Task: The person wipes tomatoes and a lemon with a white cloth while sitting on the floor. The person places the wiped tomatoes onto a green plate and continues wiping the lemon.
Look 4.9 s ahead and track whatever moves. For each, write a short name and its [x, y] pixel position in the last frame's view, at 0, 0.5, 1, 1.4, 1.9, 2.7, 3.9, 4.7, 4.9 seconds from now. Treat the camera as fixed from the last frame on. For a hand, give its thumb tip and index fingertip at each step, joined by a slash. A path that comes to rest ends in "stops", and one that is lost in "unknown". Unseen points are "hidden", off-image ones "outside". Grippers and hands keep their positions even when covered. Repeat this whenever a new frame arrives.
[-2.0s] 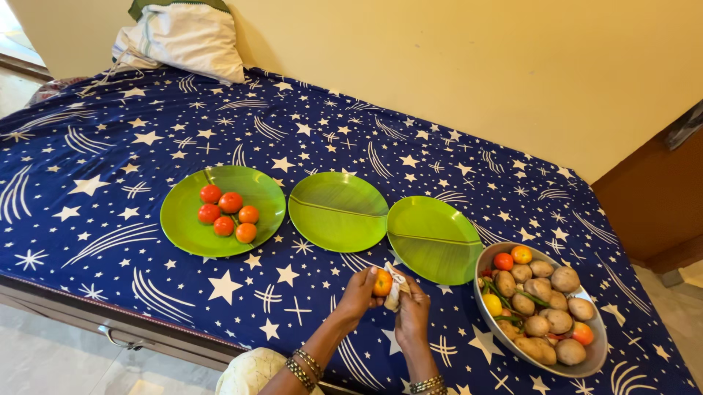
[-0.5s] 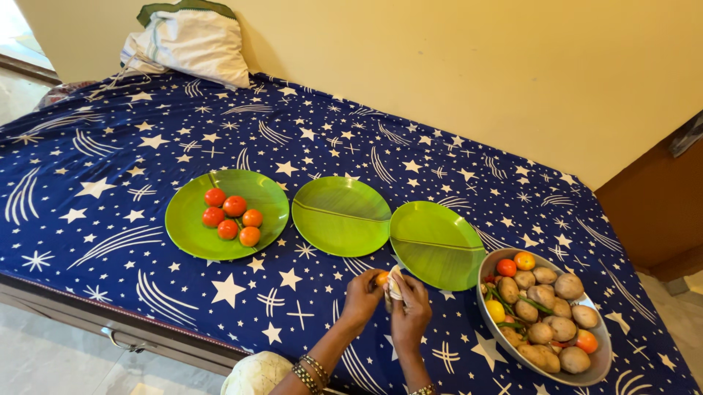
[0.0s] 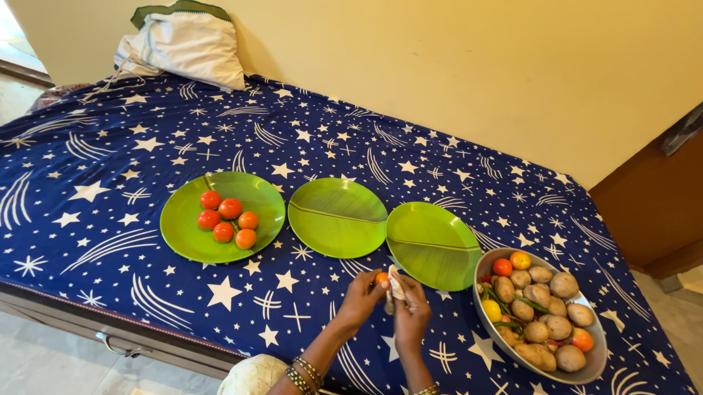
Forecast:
orange-red tomato: [382, 280] [383, 292] [382, 290] [384, 293] [393, 295] [387, 290] [378, 275] [385, 281] [375, 272]
small white cloth: [394, 285] [395, 291] [396, 297] [397, 293] [407, 296] [400, 287] [390, 280] [400, 282] [384, 277]
left hand: [385, 283]/[382, 273] [384, 302]/[389, 277] [384, 299]/[382, 285] [387, 304]/[385, 284] [393, 299]/[393, 287] [388, 297]/[387, 282] [382, 281]/[377, 266] [382, 281]/[384, 270] [378, 277]/[377, 264]

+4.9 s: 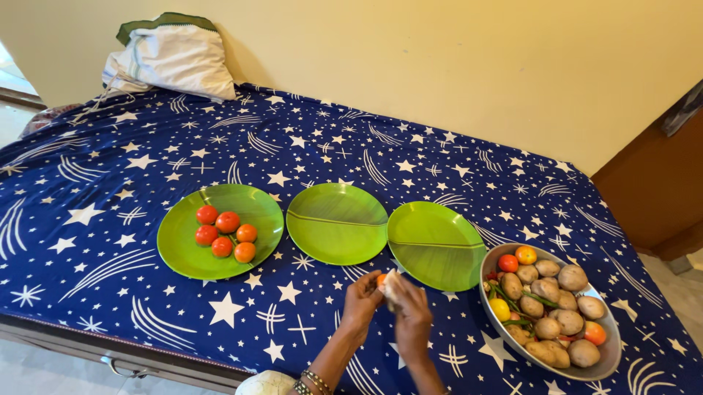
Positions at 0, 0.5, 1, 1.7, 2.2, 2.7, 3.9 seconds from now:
small white cloth: [390, 286] [399, 290] [402, 290] [389, 288] [384, 285] [391, 290] [407, 292]
left hand: [385, 286]/[382, 272] [383, 287]/[387, 277] [384, 286]/[393, 281] [380, 283]/[390, 280] [377, 280]/[388, 280] [384, 282]/[389, 284] [395, 297]/[392, 276]
right hand: [394, 299]/[389, 281] [401, 295]/[400, 278] [405, 294]/[402, 279] [395, 299]/[388, 282] [390, 303]/[381, 284] [394, 296]/[390, 281] [408, 292]/[405, 281]

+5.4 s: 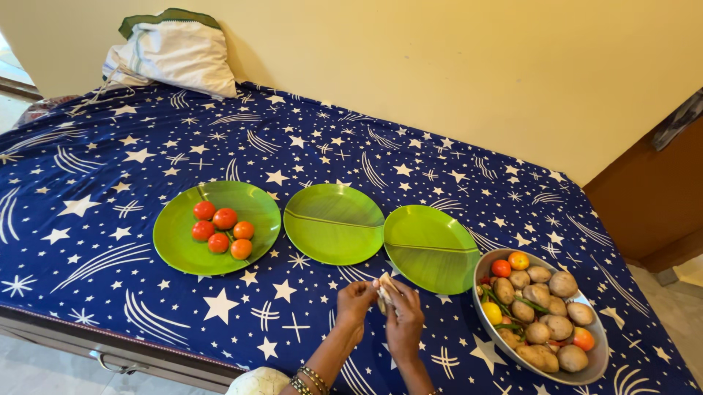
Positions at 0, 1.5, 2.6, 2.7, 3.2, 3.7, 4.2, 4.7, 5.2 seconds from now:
orange-red tomato: [377, 284] [372, 282] [380, 290] [381, 292] [380, 294] [387, 294] stops
small white cloth: [386, 290] [382, 292] [394, 294] [394, 294] [393, 295] [403, 296] [402, 294] [404, 298] [397, 294]
left hand: [377, 282]/[378, 285] [375, 280]/[378, 277] [371, 282]/[383, 281] [373, 284]/[386, 283] [373, 285]/[386, 286] [377, 286]/[388, 285] [381, 286]/[390, 280] [390, 298]/[391, 281] [391, 306]/[390, 282]
right hand: [388, 299]/[385, 283] [385, 300]/[384, 283] [397, 298]/[395, 281] stops

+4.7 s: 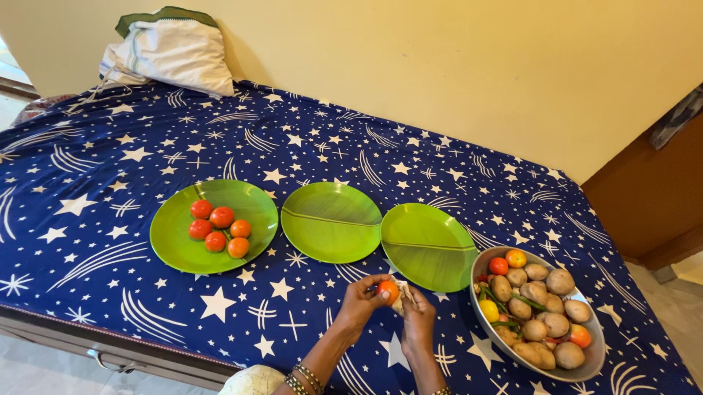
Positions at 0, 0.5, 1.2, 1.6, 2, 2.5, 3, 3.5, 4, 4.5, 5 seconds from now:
orange-red tomato: [388, 292] [383, 293] [380, 282] [372, 281] [372, 297] [383, 353] [379, 343] [375, 334] [372, 314] stops
small white cloth: [402, 295] [395, 292] [395, 292] [392, 292] [387, 306] [397, 378] outside [396, 351] [384, 322] stops
left hand: [387, 295]/[389, 278] [388, 303]/[387, 280] [376, 276]/[384, 276] [365, 273]/[369, 270] [371, 290]/[372, 289] [377, 342]/[375, 348] [374, 360]/[384, 355] [364, 326]/[374, 323] [365, 308]/[372, 306] [375, 316]/[376, 317] [366, 315]/[381, 311]
right hand: [403, 293]/[399, 282] [399, 294]/[395, 281] [399, 297]/[399, 285] [398, 301]/[393, 284] [393, 318]/[389, 302] [401, 380]/[404, 366] outside/[382, 394] [404, 363]/[395, 346] [388, 342]/[381, 324] [393, 347]/[383, 328] [387, 349]/[379, 331]

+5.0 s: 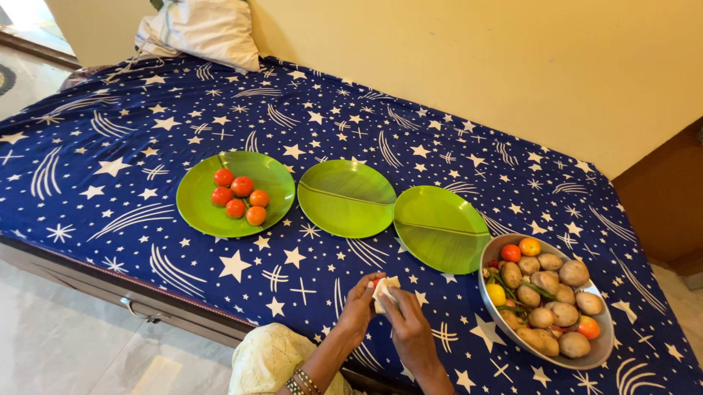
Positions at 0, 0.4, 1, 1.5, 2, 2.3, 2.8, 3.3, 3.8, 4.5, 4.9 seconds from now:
orange-red tomato: [375, 284] [389, 292] [388, 293] [389, 293] [382, 288] [384, 288] [379, 277] [388, 288] [388, 296] [386, 283] [387, 285]
small white cloth: [386, 290] [402, 295] [400, 292] [398, 287] [392, 287] [397, 288] [391, 294] [398, 288] [396, 292] [401, 291] [394, 287]
left hand: [371, 282]/[385, 280] [392, 302]/[391, 282] [394, 299]/[392, 291] [393, 295]/[398, 297] [385, 290]/[394, 290] [383, 285]/[393, 285] [370, 273]/[385, 278] [393, 288]/[404, 288] [397, 307]/[398, 286] [384, 288]/[390, 276] [390, 301]/[393, 271]
right hand: [388, 313]/[382, 295] [402, 300]/[399, 282] [405, 301]/[399, 283] [408, 301]/[399, 281] [392, 307]/[392, 284] [398, 298]/[398, 281] [397, 312]/[387, 295] [404, 298]/[394, 280] [406, 304]/[391, 286] [408, 304]/[401, 283] [403, 306]/[391, 291]

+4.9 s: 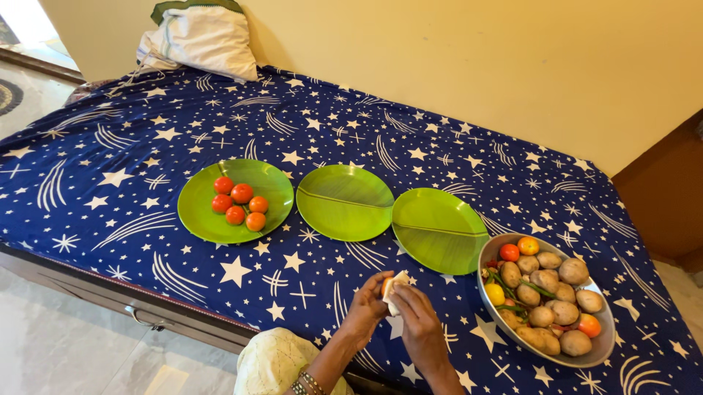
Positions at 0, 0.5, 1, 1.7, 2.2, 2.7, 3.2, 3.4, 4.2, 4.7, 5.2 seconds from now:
orange-red tomato: [387, 288] [388, 290] [392, 293] [384, 285] [389, 282] [399, 272] [409, 262] [409, 264] [410, 274] [410, 275] [402, 261]
small white cloth: [394, 289] [400, 291] [409, 295] [395, 291] [399, 283] [420, 268] [419, 278] [414, 260] [423, 279] [422, 277] [420, 284]
left hand: [390, 303]/[394, 273] [394, 301]/[390, 279] [399, 302]/[388, 282] [386, 288]/[391, 289] [398, 293]/[397, 274] [412, 278]/[420, 258] [411, 274]/[408, 251] [410, 284]/[408, 261] [417, 285]/[409, 262] [419, 286]/[406, 267] [405, 274]/[398, 245]
right hand: [403, 308]/[391, 293] [411, 306]/[402, 284] [412, 305]/[407, 283] [400, 308]/[391, 289] [410, 303]/[399, 280] [426, 285]/[421, 266] [421, 284]/[424, 266] [422, 284]/[414, 261] [423, 282]/[422, 265] stops

